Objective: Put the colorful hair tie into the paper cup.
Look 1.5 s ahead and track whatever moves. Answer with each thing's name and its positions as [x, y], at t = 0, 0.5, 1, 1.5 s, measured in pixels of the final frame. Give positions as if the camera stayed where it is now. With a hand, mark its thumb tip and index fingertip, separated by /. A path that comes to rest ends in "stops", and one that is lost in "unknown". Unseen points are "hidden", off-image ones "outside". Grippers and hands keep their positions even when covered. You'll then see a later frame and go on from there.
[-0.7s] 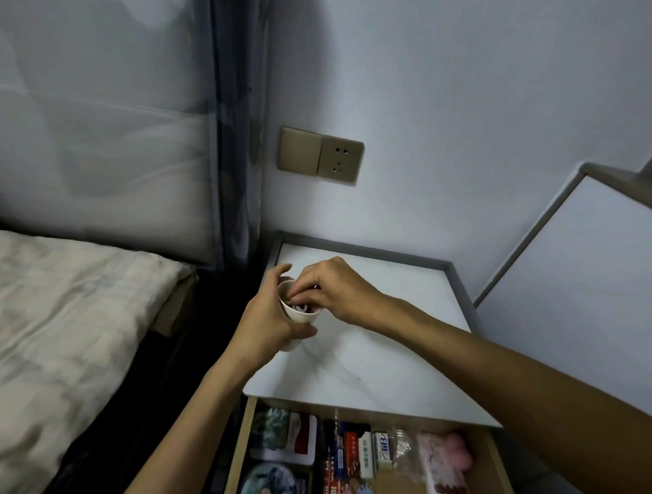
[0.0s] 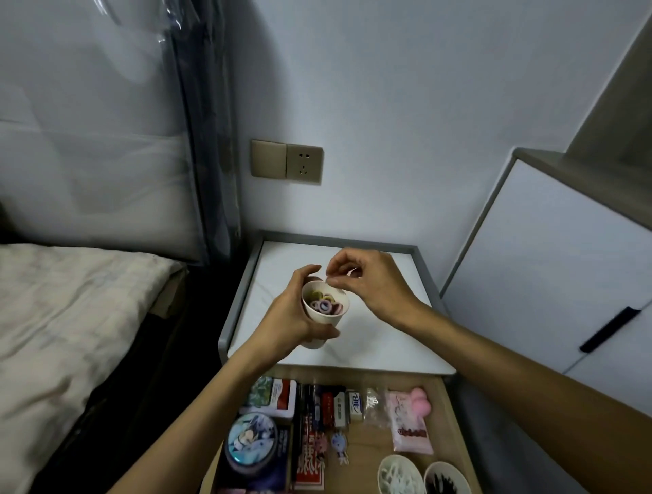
paper cup of colorful hair ties: [323, 310] [357, 402] [354, 485] [359, 492]
left hand: [339, 336]/[322, 268] [369, 430]/[358, 379] [334, 461]/[334, 464] [338, 449]/[330, 452]
right hand: [329, 280]/[330, 275] [373, 384]/[367, 391] [367, 457]/[362, 452] outside

